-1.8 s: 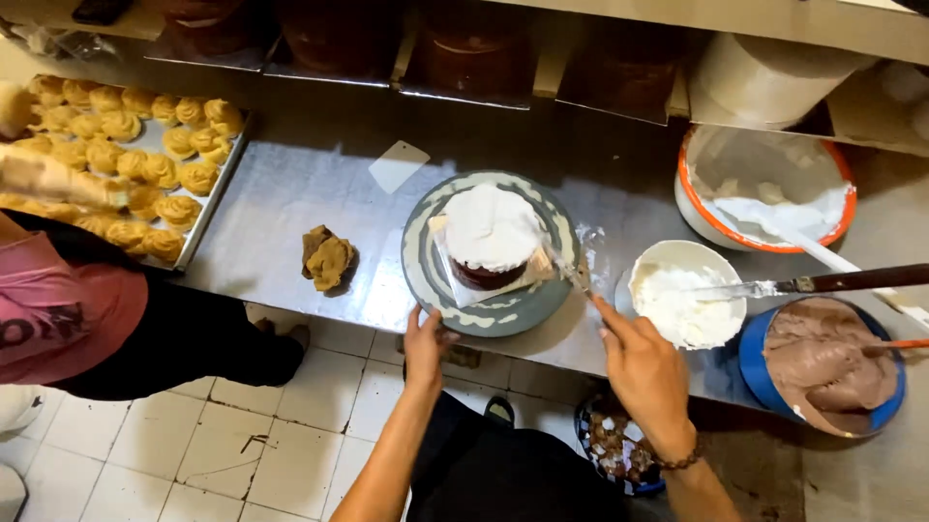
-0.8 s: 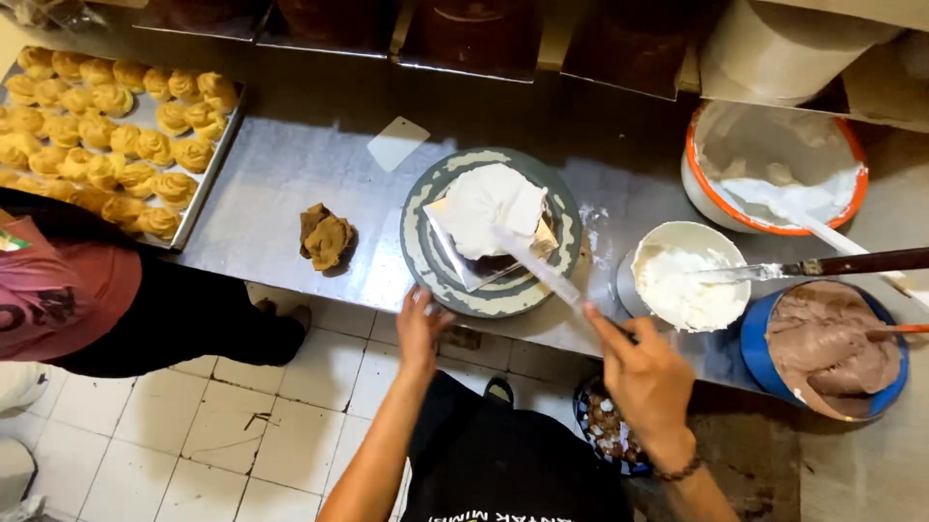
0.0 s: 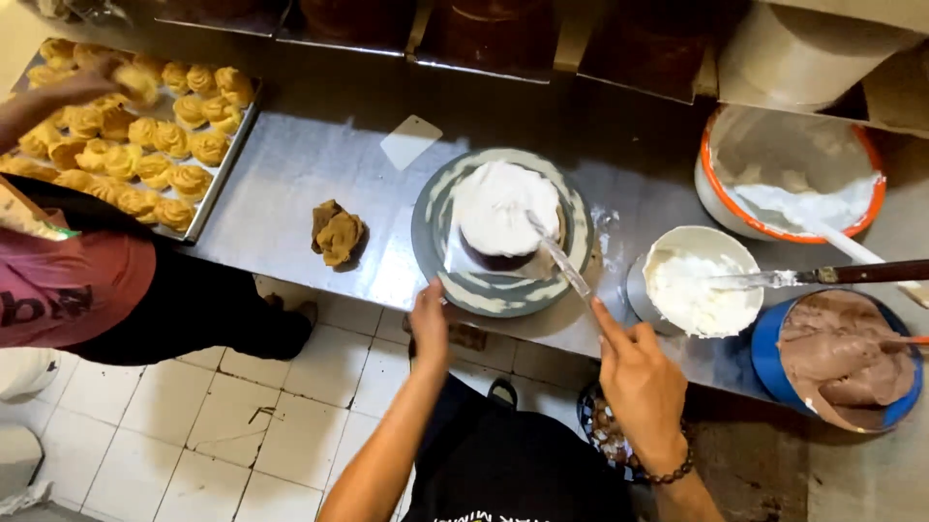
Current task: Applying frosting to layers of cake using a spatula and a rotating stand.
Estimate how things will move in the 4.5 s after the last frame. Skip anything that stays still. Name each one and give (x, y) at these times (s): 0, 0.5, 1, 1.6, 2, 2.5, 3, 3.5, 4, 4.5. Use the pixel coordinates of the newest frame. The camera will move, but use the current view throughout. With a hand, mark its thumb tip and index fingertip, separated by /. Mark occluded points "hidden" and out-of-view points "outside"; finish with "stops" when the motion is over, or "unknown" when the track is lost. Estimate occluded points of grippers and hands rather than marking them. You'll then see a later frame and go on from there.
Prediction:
black-handled metal icing spatula: (582, 287) (576, 294) (571, 293) (565, 292) (561, 292) (557, 293) (545, 325) (724, 400) (833, 444) (868, 422)
round gray-green cake turntable: (502, 233) (502, 236) (503, 238) (504, 237) (504, 237) (505, 239) (509, 241) (497, 255) stops
white-frosted chocolate cake on a square foil board: (505, 213) (504, 221) (505, 220) (503, 222) (508, 223) (506, 220) (511, 225) (495, 240) stops
left hand: (439, 290)/(450, 294) (484, 315)/(498, 328) (507, 336)/(514, 338) (457, 299)/(472, 309) (454, 298)/(470, 306) (521, 352)/(531, 358) (478, 306)/(468, 303) (523, 344)/(532, 339) (632, 390)/(631, 362) (650, 391)/(648, 361)
right hand: (607, 343)/(597, 304) (596, 343)/(588, 305) (590, 344)/(582, 306) (582, 343)/(575, 304) (575, 343)/(571, 304) (570, 344)/(565, 302) (558, 357)/(553, 324) (723, 454)/(728, 411) (839, 476)/(863, 453) (924, 475)/(908, 436)

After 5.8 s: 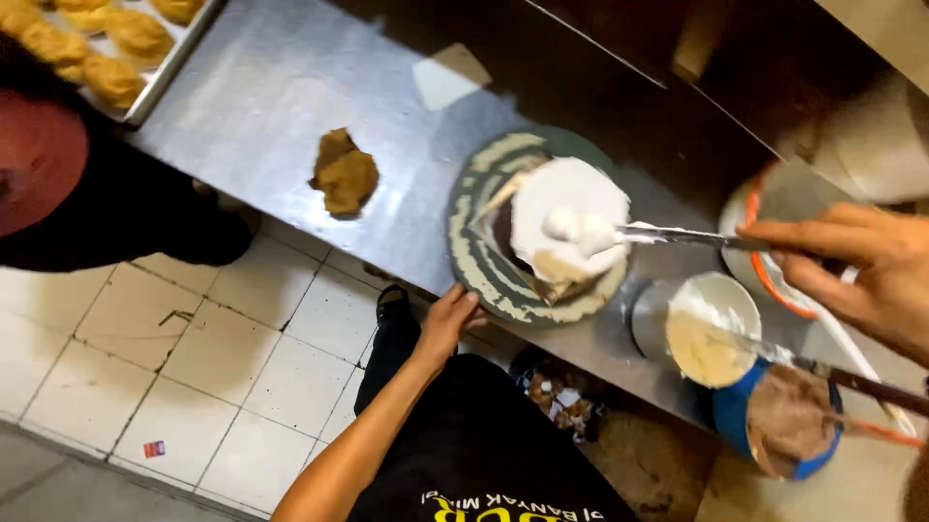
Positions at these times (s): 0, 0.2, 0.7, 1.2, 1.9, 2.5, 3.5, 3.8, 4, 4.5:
black-handled metal icing spatula: (711, 239) (609, 192) (507, 203) (504, 187) (522, 216) (502, 166) (830, 384) (819, 416) (786, 417) (724, 226)
round gray-green cake turntable: (539, 228) (541, 228) (528, 210) (535, 204) stops
white-frosted chocolate cake on a square foil board: (562, 220) (567, 223) (550, 206) (558, 197) (560, 197) (550, 195) stops
left hand: (472, 298)/(481, 286) (471, 291)/(481, 278) (465, 284)/(470, 265) (492, 299)/(492, 281) (493, 298)/(497, 278) (505, 303)/(512, 289) (671, 391)/(667, 341) (691, 391)/(680, 340) (678, 375)/(669, 334) (497, 300)/(492, 271)
right hand: (782, 264)/(750, 232) (656, 194)/(648, 178) (552, 174)/(562, 158) (556, 161)/(540, 148) (569, 194)/(547, 175) (535, 153)/(544, 140) (875, 404)/(856, 382) (845, 430)/(834, 422) (810, 433)/(798, 423) (828, 247)/(792, 223)

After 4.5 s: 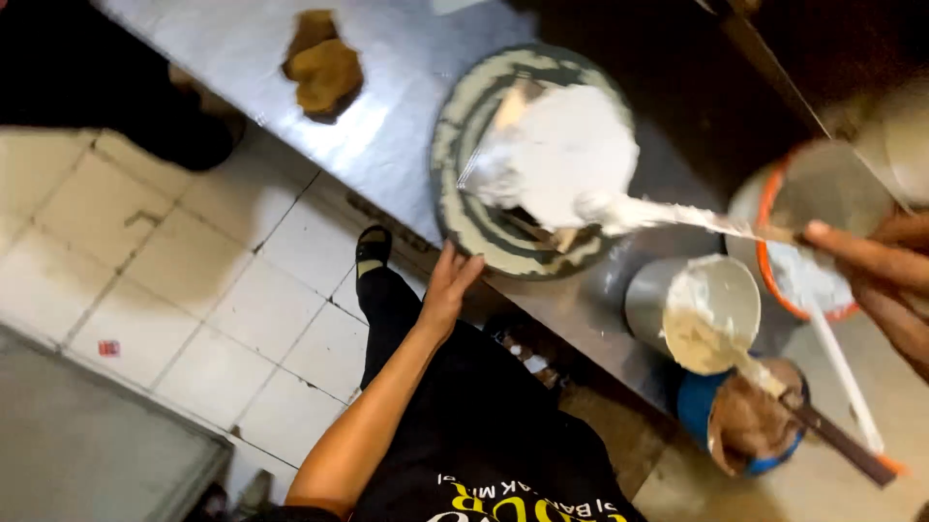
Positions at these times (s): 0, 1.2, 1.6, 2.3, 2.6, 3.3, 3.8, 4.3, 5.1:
black-handled metal icing spatula: (740, 228) (507, 108) (488, 119) (509, 173) (675, 216) (723, 406) (761, 388) (629, 196) (507, 172)
white-frosted chocolate cake on a square foil board: (559, 157) (550, 159) (539, 161) (538, 140) (556, 165) (556, 165) (556, 165) (545, 151) (549, 154)
left hand: (479, 265)/(479, 233) (486, 262)/(492, 245) (486, 261)/(487, 243) (473, 249)/(479, 229) (517, 310)/(526, 277) (630, 377)/(634, 307) (559, 339)/(563, 299) (450, 238)/(446, 205) (464, 250)/(463, 219)
right hand: (845, 270)/(816, 237) (550, 93)/(573, 90) (545, 100)/(561, 95) (562, 160)/(575, 152) (749, 271)/(728, 205) (735, 415)/(721, 404) (776, 419)/(762, 394) (724, 206)/(674, 176) (570, 164)/(565, 139)

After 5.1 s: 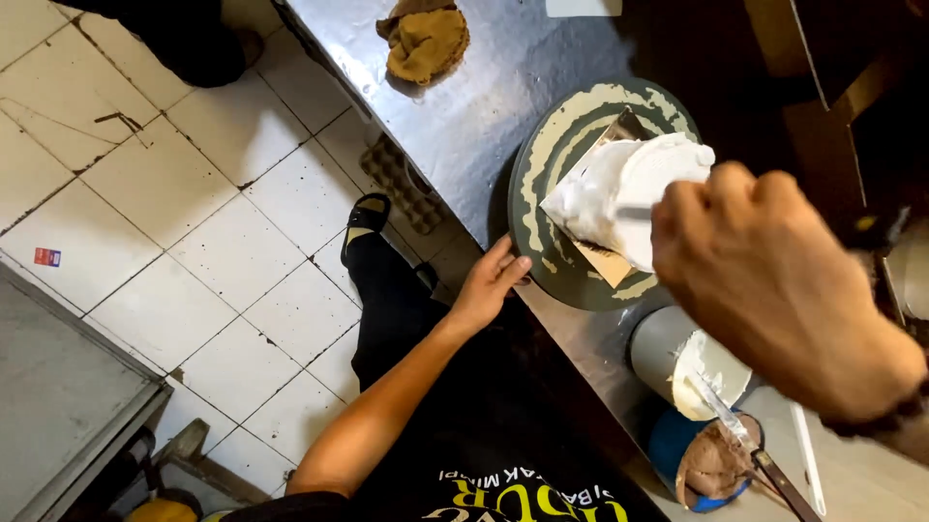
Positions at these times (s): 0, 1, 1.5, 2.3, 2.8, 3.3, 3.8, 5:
black-handled metal icing spatula: (642, 213) (649, 226) (667, 215) (804, 392) (707, 466) (740, 445) (673, 227) (637, 220)
round gray-green cake turntable: (605, 194) (603, 198) (603, 198) (579, 194) (579, 194) (579, 194) (590, 185) (594, 187)
white-frosted chocolate cake on a square foil board: (634, 196) (637, 202) (640, 202) (608, 197) (608, 197) (608, 197) (633, 188) (634, 189)
left hand: (526, 264)/(530, 233) (537, 274)/(541, 253) (538, 278)/(543, 252) (559, 363)/(570, 334) (624, 431)/(644, 369) (580, 376)/(586, 346) (535, 267)/(537, 251) (518, 251)/(518, 218)
right hand: (717, 227)/(721, 202) (720, 221)/(745, 223) (738, 238)/(700, 191) (833, 438)/(840, 410) (718, 480)/(712, 466) (740, 482)/(741, 459) (760, 245)/(745, 210) (718, 233)/(703, 196)

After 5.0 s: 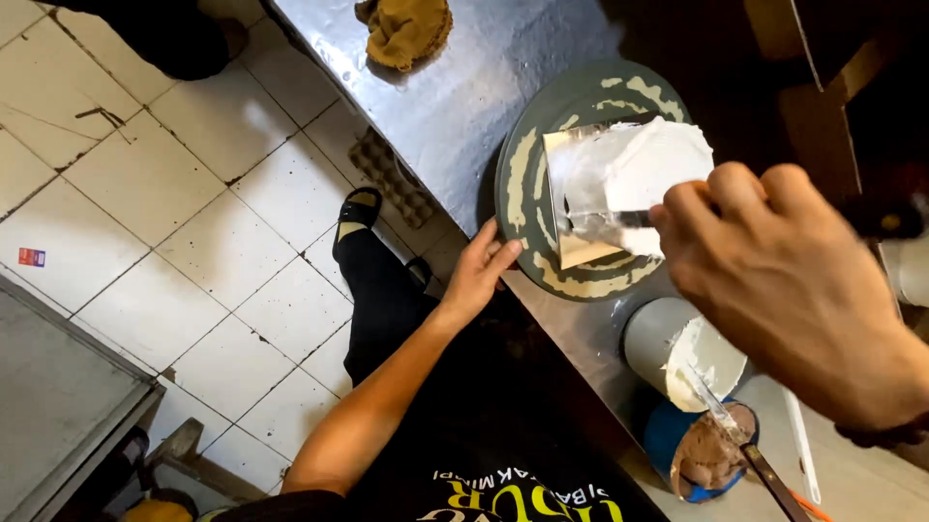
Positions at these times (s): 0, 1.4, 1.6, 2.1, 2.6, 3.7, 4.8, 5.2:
black-handled metal icing spatula: (640, 219) (642, 226) (649, 250) (718, 403) (607, 500) (648, 355) (635, 336) (634, 335)
round gray-green cake turntable: (595, 181) (590, 175) (587, 169) (584, 192) (561, 184) (590, 198) stops
white-frosted chocolate cake on a square foil board: (636, 183) (630, 177) (627, 174) (615, 195) (586, 182) (622, 199) stops
left hand: (518, 250)/(517, 215) (515, 241)/(511, 210) (527, 257)/(527, 239) (471, 200)/(483, 195) (542, 140)/(545, 134) (539, 202)/(514, 185) (523, 215)/(503, 205) (532, 224)/(520, 228)
right hand: (726, 231)/(710, 192) (704, 229)/(719, 213) (716, 256)/(729, 250) (696, 448)/(723, 421) outside/(616, 513) (615, 401)/(643, 372) (604, 386)/(628, 354) (605, 382)/(626, 353)

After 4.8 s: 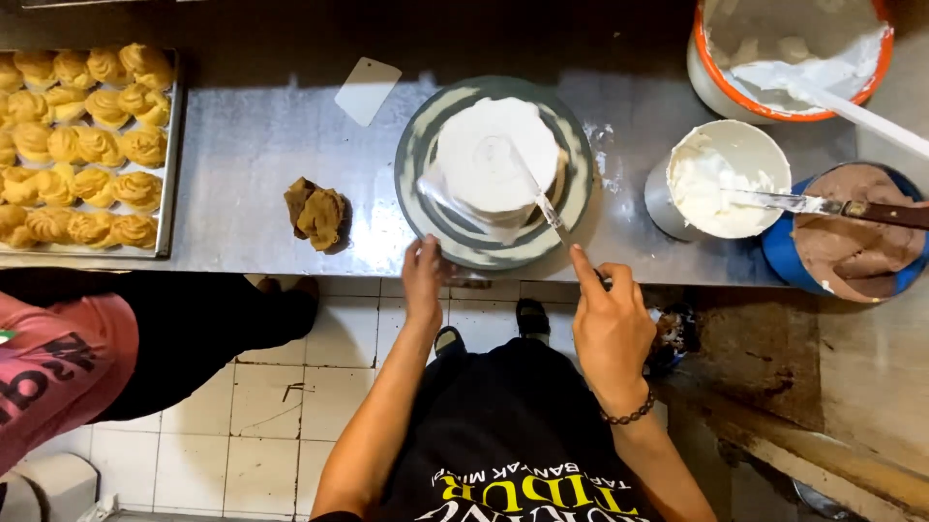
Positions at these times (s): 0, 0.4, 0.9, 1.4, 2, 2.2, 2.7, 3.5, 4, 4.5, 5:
black-handled metal icing spatula: (565, 236) (561, 237) (555, 238) (550, 238) (545, 239) (537, 241) (756, 228) (662, 204) (422, 173) (422, 186) (434, 193)
round gray-green cake turntable: (493, 174) (494, 176) (491, 176) (492, 174) (495, 173) (497, 172) (503, 180) (483, 183) (480, 173) (479, 165) (478, 162)
white-frosted chocolate cake on a square foil board: (496, 158) (496, 159) (494, 158) (495, 157) (495, 157) (499, 156) (501, 163) (493, 166) (492, 158) (494, 150) (493, 138)
left hand: (439, 242)/(438, 244) (444, 242)/(455, 247) (461, 254)/(473, 262) (459, 258)/(468, 261) (513, 306)/(517, 305) (514, 309)/(518, 303) (466, 272)/(469, 261) (483, 275)/(495, 275) (489, 259)/(498, 244) (476, 241)/(474, 227) (515, 255)/(517, 234)
right hand: (589, 290)/(571, 254) (583, 288)/(567, 255) (577, 291)/(562, 256) (573, 288)/(555, 256) (569, 286)/(552, 254) (560, 293)/(545, 258) (728, 271)/(746, 250) (693, 248)/(692, 216) (443, 147)/(425, 140) (435, 150)/(434, 139) (453, 158)/(448, 149)

